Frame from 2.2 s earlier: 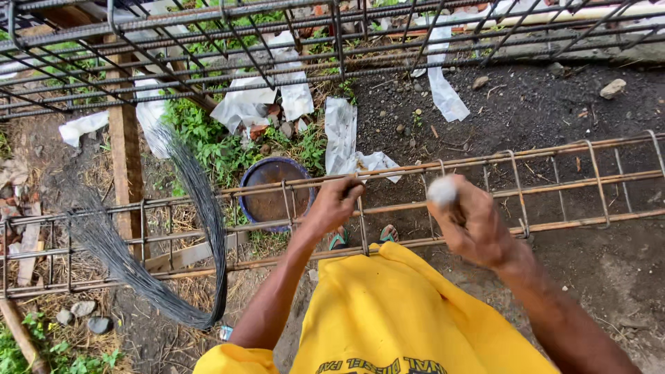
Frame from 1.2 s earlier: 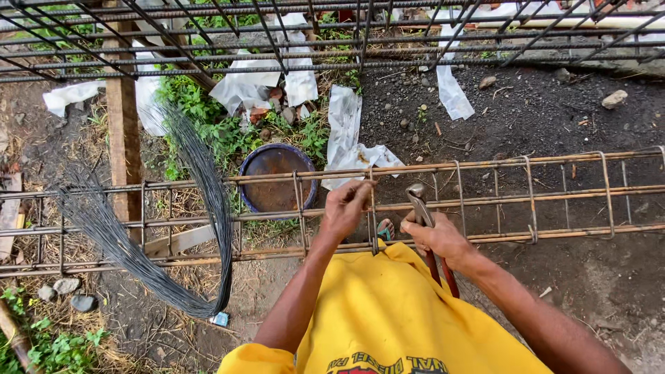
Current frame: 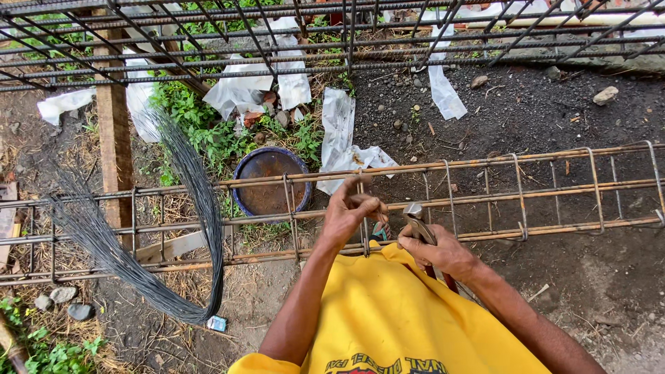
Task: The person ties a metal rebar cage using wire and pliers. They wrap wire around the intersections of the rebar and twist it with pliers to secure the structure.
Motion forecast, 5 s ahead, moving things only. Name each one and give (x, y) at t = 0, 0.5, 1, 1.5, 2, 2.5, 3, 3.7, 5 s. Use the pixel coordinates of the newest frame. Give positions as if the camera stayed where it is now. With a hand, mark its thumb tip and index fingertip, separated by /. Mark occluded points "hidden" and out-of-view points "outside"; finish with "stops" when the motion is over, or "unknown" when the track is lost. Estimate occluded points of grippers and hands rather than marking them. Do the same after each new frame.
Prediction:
red-handled pliers: (429, 242) (413, 235) (412, 220) (403, 219) (403, 206) (381, 191) (384, 187) (384, 183) (386, 182)
short piece of tie wire: (380, 212) (375, 209) (375, 205) (369, 196) (358, 175) (361, 162) (360, 167) stops
left hand: (377, 201)/(371, 179) (367, 197)/(369, 191) (360, 193)/(360, 191) (349, 175)/(348, 178) (354, 163)/(348, 175) (361, 153)/(361, 155) (358, 160)/(362, 164) (356, 176)/(362, 170) (355, 174)/(346, 147)
right hand: (403, 238)/(400, 241) (388, 232)/(388, 232) (384, 212)/(390, 212) (381, 205)/(383, 210) (390, 203)/(389, 206) (369, 181)/(368, 182) (371, 179)/(371, 180) stops

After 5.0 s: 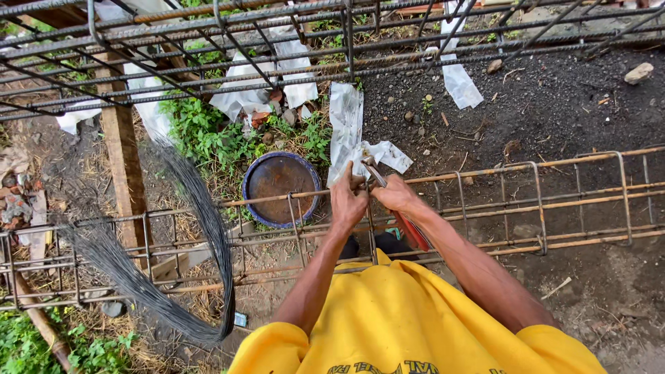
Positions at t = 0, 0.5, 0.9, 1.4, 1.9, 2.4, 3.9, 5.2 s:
red-handled pliers: (393, 197) (399, 186) (394, 181) (381, 151) (382, 171) (443, 164) (406, 162) (405, 162)
left hand: (360, 192)/(349, 163) (368, 196)/(366, 182) (370, 184)/(365, 178) (369, 185)/(365, 179) (365, 180)/(365, 179) (357, 170)/(362, 174) (397, 178)/(394, 165) (413, 157)/(413, 157)
right hand: (377, 191)/(377, 196) (374, 183)/(379, 188) (369, 178)/(370, 184) (377, 160)/(379, 162) (357, 162)/(359, 165) (443, 173)/(401, 154) (411, 179)/(406, 146) (437, 166)/(407, 143)

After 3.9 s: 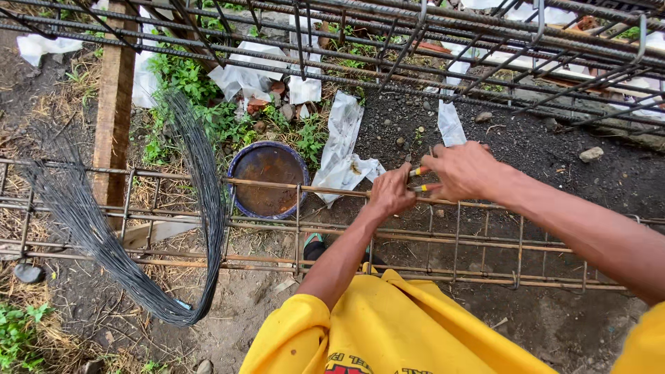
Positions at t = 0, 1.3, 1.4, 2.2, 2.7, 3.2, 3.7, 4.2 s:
red-handled pliers: (424, 180) (426, 179) (428, 179) (435, 187) (425, 281) (429, 370) outside outside
left hand: (407, 193)/(407, 181) (430, 176)/(430, 177) (428, 182)/(426, 176) (436, 188)/(434, 184) (415, 278)/(407, 277) (410, 349)/(410, 340) outside/(453, 370) outside
right hand: (431, 196)/(431, 164) (466, 188)/(434, 161) (445, 198)/(433, 160) (460, 191)/(464, 185) (437, 303)/(447, 304) outside/(427, 372) outside outside

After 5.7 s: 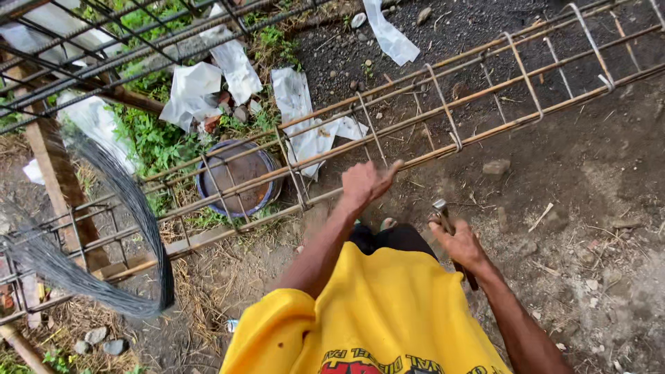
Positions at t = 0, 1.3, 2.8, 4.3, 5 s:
red-handled pliers: (453, 237) (398, 217) (403, 196) (397, 203) (403, 198)
left hand: (402, 166)/(375, 182) (386, 177)/(376, 190) (373, 174)/(377, 178) (382, 174)/(370, 173) (382, 177)/(375, 189)
right hand: (426, 224)/(432, 235) (373, 202)/(375, 203) (383, 189)/(384, 191) (383, 180)/(384, 186) (386, 197)/(388, 196)

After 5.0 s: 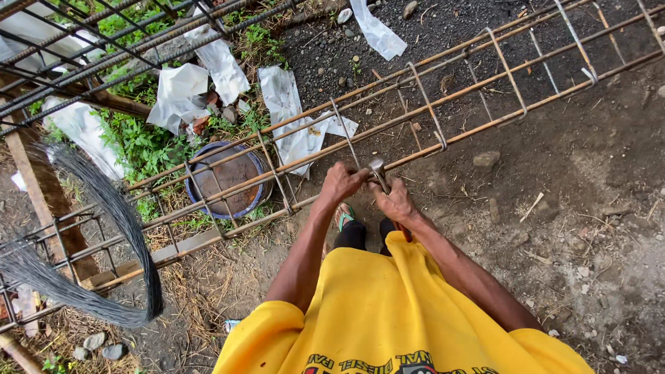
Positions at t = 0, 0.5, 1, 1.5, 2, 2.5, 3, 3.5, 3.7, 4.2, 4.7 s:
red-handled pliers: (390, 195) (374, 197) (396, 207) (375, 196) (417, 222) (390, 228) (388, 228) (390, 227) (388, 228) (398, 223) (395, 226)
left hand: (368, 175)/(362, 187) (358, 173)/(360, 176) (367, 176)/(359, 184) (367, 178)/(358, 184) (365, 186)/(350, 183) (360, 198)/(367, 196) (393, 204)/(380, 210) (390, 189)/(386, 201) (386, 189)/(383, 202) (393, 176)/(389, 189) (391, 176)/(395, 194)
right hand: (372, 194)/(375, 193) (360, 185)/(370, 188) (379, 193)/(378, 201) (366, 181)/(361, 185) (398, 216)/(401, 215) (379, 227)/(372, 213) (374, 233)/(377, 233) (376, 242)/(383, 236) (384, 245)/(377, 245) (405, 243)/(411, 235) (423, 195)/(435, 189)

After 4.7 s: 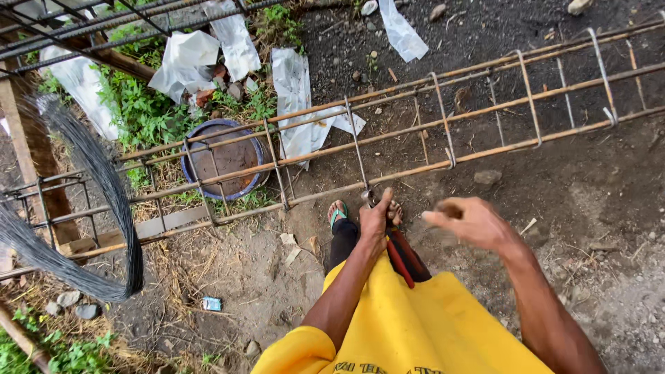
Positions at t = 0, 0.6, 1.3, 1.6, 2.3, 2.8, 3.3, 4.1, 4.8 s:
red-handled pliers: (390, 239) (385, 237) (395, 228) (401, 235) (419, 225) (435, 201) (460, 170) (378, 150) (401, 172)
short piece of tie wire: hidden hidden hidden hidden hidden (405, 175) (404, 188) (349, 134) (368, 145)
left hand: (394, 187)/(395, 206) (386, 195)/(379, 216) (403, 191)/(399, 207) (397, 189)/(405, 207) (419, 184)/(416, 197) (410, 172)/(415, 167) (362, 174)/(368, 173) (345, 121)/(349, 116) (358, 133)/(366, 139)
right hand: (425, 217)/(438, 211) (374, 264)/(374, 261) (394, 256)/(399, 234) (403, 257)/(402, 258) (415, 250)/(427, 248) (433, 229)/(433, 218) (441, 197)/(434, 174) (351, 135)/(361, 153) (371, 162)/(376, 173)

